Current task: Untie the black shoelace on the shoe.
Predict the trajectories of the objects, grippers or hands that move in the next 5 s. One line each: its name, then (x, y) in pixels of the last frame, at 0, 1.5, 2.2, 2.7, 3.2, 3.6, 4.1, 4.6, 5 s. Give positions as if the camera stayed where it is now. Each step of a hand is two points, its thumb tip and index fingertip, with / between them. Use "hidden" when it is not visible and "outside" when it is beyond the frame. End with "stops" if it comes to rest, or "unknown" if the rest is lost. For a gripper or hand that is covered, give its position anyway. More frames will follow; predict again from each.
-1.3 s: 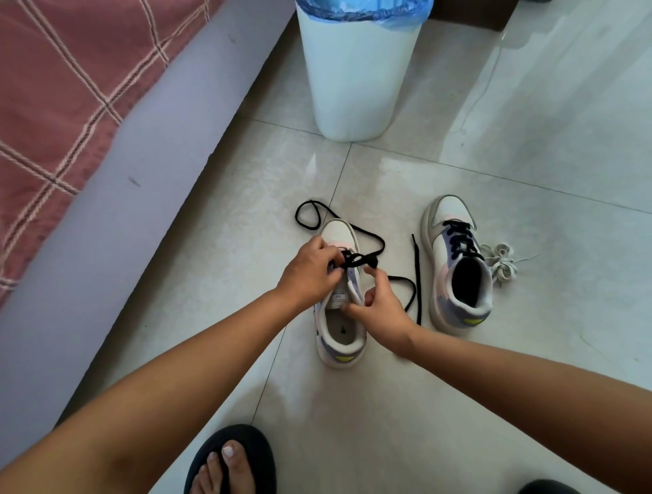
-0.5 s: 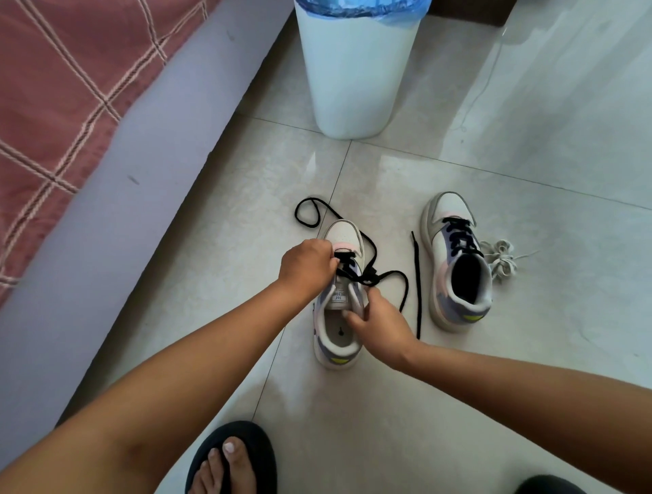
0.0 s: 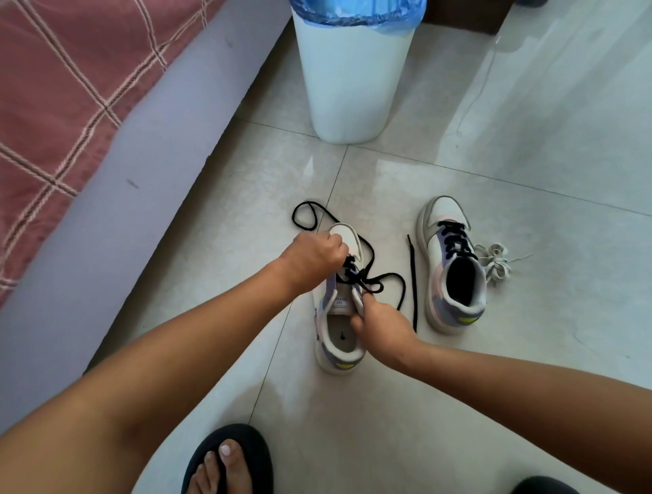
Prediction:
white and purple sneaker: (340, 300) (339, 297) (340, 298) (347, 289) (347, 289) (356, 283) (357, 283) (374, 267) (351, 277)
black shoelace: (354, 274) (340, 261) (328, 266) (329, 257) (335, 254) (336, 252) (344, 249) (325, 247) (352, 243)
left hand: (303, 270)/(320, 262) (319, 258)/(316, 272) (293, 266)/(292, 267) (291, 277)/(291, 260) (295, 286)/(302, 279) (216, 295)/(222, 293) (319, 261)/(322, 251) (206, 288)/(210, 288) (341, 270)/(337, 255)
right hand: (355, 311)/(361, 301) (353, 303)/(358, 301) (363, 295)/(367, 288) (369, 284)/(373, 275) (369, 284)/(373, 275) (382, 276)/(388, 274) (381, 278)/(387, 273) (392, 271)/(403, 269) (367, 266)/(369, 251)

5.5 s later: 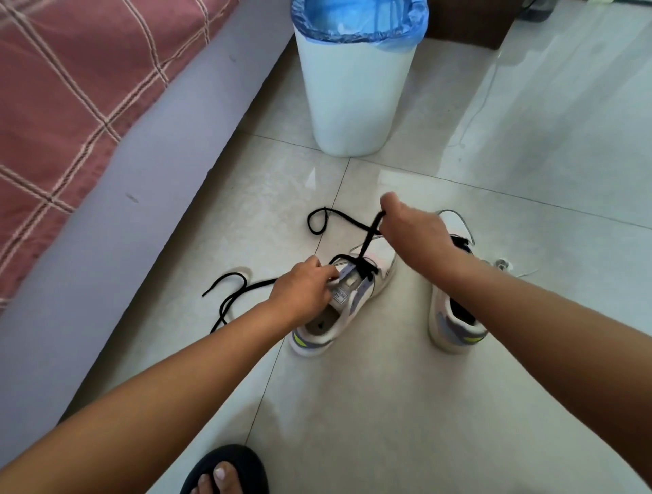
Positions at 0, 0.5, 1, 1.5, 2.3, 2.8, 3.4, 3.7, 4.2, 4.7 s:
white and purple sneaker: (344, 295) (343, 294) (344, 294) (335, 296) (339, 289) (340, 284) stops
black shoelace: (361, 261) (353, 262) (354, 261) (344, 267) (340, 265) (343, 261) stops
left hand: (331, 281)/(337, 268) (327, 281)/(330, 269) (328, 282)/(331, 271) (306, 285)/(315, 276) (341, 296)/(326, 287) (338, 287)/(323, 278) (337, 284)/(322, 273) stops
right hand: (397, 220)/(392, 215) (372, 273)/(377, 278) (371, 271)/(375, 272) (399, 241)/(402, 239) (361, 275)/(359, 268) (364, 268)/(368, 274) (354, 265)/(358, 281) (366, 260)/(366, 266) (356, 270)/(357, 291) (396, 232)/(398, 257)

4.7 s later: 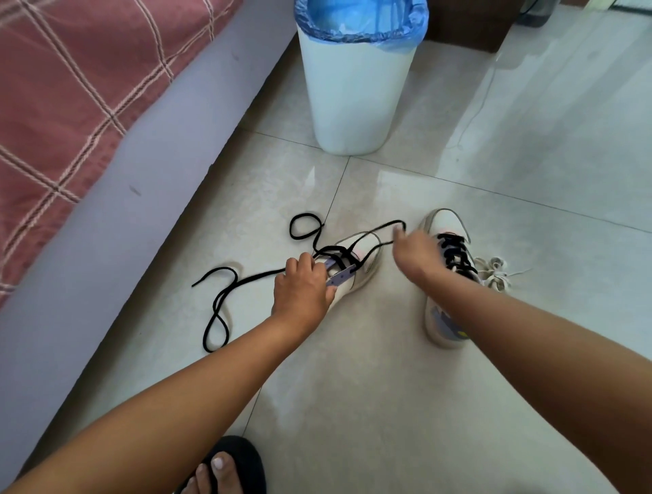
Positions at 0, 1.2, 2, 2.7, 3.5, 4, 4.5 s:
left hand: (333, 278)/(318, 268) (328, 278)/(314, 268) (322, 299)/(308, 287) (335, 288)/(318, 278) (335, 287)/(320, 278) (327, 280)/(318, 266) (294, 273)/(306, 270)
right hand: (394, 229)/(396, 254) (371, 265)/(369, 267) (410, 227)/(404, 241) (349, 261)/(353, 255) (354, 258)/(350, 243) (356, 263)/(357, 243) (344, 273)/(351, 254)

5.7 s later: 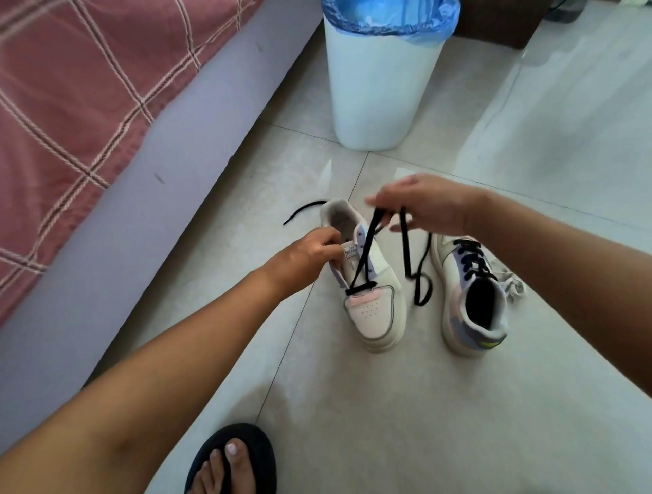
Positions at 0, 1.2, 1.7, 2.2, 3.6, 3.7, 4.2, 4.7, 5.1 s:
white and purple sneaker: (365, 277) (342, 313) (363, 309) (360, 308) (345, 308) (345, 308) (347, 309) (355, 302) (364, 290)
black shoelace: (377, 229) (352, 285) (355, 289) (353, 283) (343, 291) (343, 291) (339, 293) (346, 290) (335, 278)
left hand: (339, 255)/(343, 255) (315, 320)/(309, 330) (322, 268)/(318, 273) (324, 255)/(334, 254) (306, 249)/(308, 245) (322, 279)/(324, 274) (314, 284)/(310, 281) (305, 259)/(307, 267) (267, 243)/(270, 251)
right hand: (362, 212)/(374, 224) (366, 315)/(382, 296) (389, 297)/(374, 284) (375, 274)/(360, 267) (362, 273)/(344, 264) (364, 278)/(355, 254) (383, 272)/(397, 280) (385, 292)/(390, 277) (394, 295)/(396, 284)

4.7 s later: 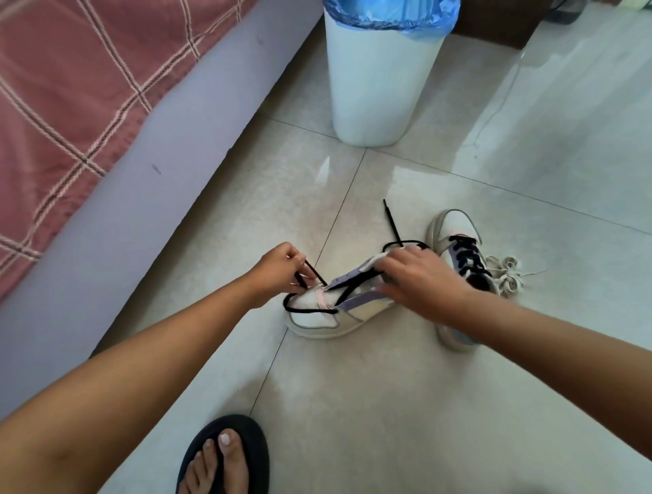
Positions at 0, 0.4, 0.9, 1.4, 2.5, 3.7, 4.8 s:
white and purple sneaker: (350, 296) (359, 286) (363, 281) (380, 278) (377, 281) (395, 256) (382, 269)
black shoelace: (341, 284) (331, 272) (341, 276) (312, 289) (363, 277) (292, 283) (357, 257)
left hand: (301, 253)/(303, 261) (264, 236)/(266, 244) (304, 259)/(300, 244) (214, 266)/(215, 262) (343, 291)/(331, 277) (212, 298)/(214, 295) (345, 255)/(342, 251)
right hand: (381, 286)/(386, 272) (389, 291)/(391, 280) (405, 283)/(387, 275) (410, 284)/(407, 272) (397, 285)/(395, 276) (401, 256)/(412, 247) (377, 269)/(388, 264)

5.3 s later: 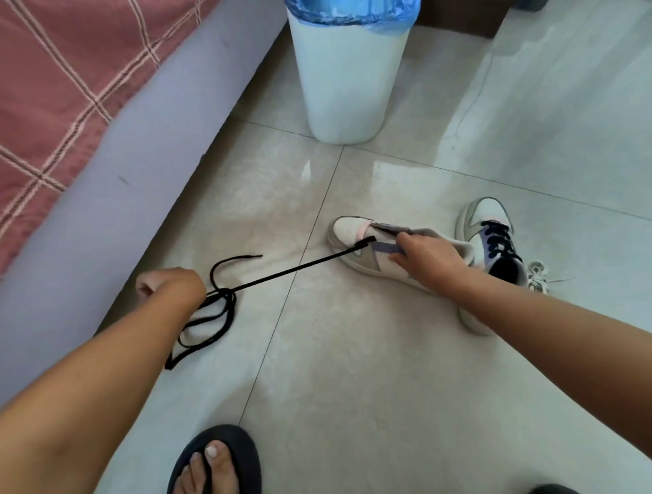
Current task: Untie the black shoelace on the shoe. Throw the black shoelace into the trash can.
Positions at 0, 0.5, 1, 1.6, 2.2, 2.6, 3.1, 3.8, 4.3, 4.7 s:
white and purple sneaker: (392, 255) (380, 265) (355, 265) (341, 255) (338, 265) (338, 265) (338, 265) (338, 265) (338, 265) (343, 251)
black shoelace: (229, 294) (227, 291) (279, 280) (261, 319) (268, 242) (285, 214) (300, 156) (325, 162) (373, 70) outside
left hand: (177, 297)/(178, 296) (329, 255)/(328, 255) (256, 280)/(255, 279) (249, 345)/(247, 325) (250, 212)/(265, 212) (294, 187)/(296, 192) (297, 151)/(302, 150) (333, 171)/(343, 166) (355, 86)/(365, 66) (360, 196)/(357, 196)
right hand: (391, 249)/(404, 246) (373, 261)/(385, 258) (352, 255)/(358, 251) (309, 276)/(295, 249) (253, 250)/(243, 253) (277, 242)/(284, 236) (298, 168)/(299, 167) (329, 148)/(334, 160) (374, 22)/(346, 39) outside

